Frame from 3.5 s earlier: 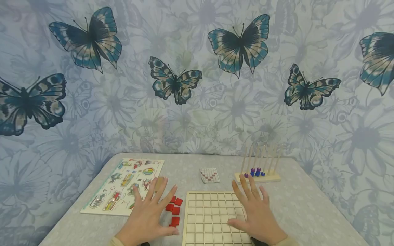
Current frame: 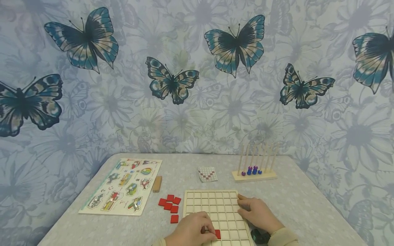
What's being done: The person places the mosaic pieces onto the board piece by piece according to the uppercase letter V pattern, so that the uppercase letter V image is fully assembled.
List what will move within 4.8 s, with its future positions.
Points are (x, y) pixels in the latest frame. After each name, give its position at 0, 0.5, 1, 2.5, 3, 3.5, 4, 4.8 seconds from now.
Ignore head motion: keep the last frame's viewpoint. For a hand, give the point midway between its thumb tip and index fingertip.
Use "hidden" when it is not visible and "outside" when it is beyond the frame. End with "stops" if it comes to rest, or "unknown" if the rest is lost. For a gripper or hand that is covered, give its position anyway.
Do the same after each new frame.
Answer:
red square mosaic tile: (174, 219) (175, 219) (175, 219) (190, 212) (199, 218) (204, 223) (205, 224) (206, 225)
left hand: (211, 237) (202, 225) (169, 217) (184, 209) (194, 215) (198, 220) (199, 220) (201, 222)

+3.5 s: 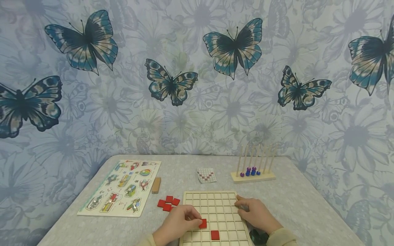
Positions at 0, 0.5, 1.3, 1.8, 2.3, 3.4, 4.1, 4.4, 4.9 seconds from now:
red square mosaic tile: (161, 204) (161, 204) (161, 204) (161, 204) hidden (160, 204) (168, 199) (184, 207) (196, 216)
left hand: (197, 220) (198, 220) (200, 223) (200, 224) (168, 196) (155, 206) (160, 197) (180, 204) (191, 213)

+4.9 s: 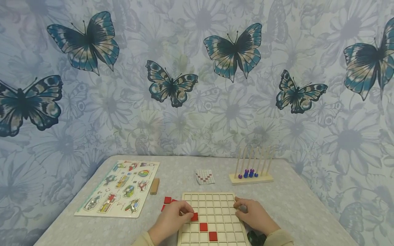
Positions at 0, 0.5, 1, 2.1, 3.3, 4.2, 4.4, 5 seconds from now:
red square mosaic tile: (167, 200) (167, 200) (167, 200) (168, 200) (168, 200) (186, 208) stops
left hand: (189, 214) (190, 216) (190, 217) (162, 197) (161, 198) (180, 206) stops

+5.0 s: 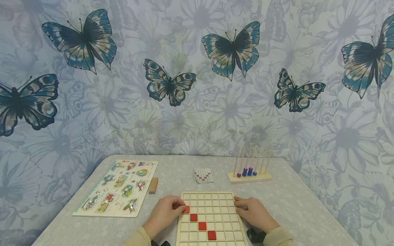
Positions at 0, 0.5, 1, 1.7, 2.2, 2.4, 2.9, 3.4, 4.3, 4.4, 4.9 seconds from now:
red square mosaic tile: (164, 207) (164, 207) (164, 207) (165, 207) (165, 201) (167, 199) (175, 201) (190, 205) (215, 217) (215, 217) (218, 221)
left hand: (181, 207) (177, 202) (160, 200) (159, 206) (159, 199) (161, 197) (168, 198) (185, 201) (209, 214) (210, 215) (214, 219)

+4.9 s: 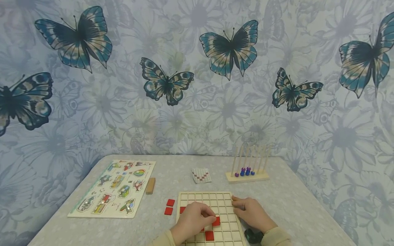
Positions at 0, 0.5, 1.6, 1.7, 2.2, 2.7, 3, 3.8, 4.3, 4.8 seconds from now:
left hand: (211, 219) (212, 222) (213, 221) (212, 222) (212, 224) (212, 223) (199, 202) (164, 197) (165, 201) (164, 201)

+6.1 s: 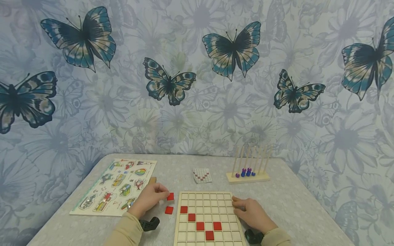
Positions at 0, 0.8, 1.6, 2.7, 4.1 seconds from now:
red square mosaic tile: (170, 196) (173, 196) (196, 204) (224, 214) (225, 217)
left hand: (164, 193) (167, 192) (191, 200) (218, 211) (173, 197)

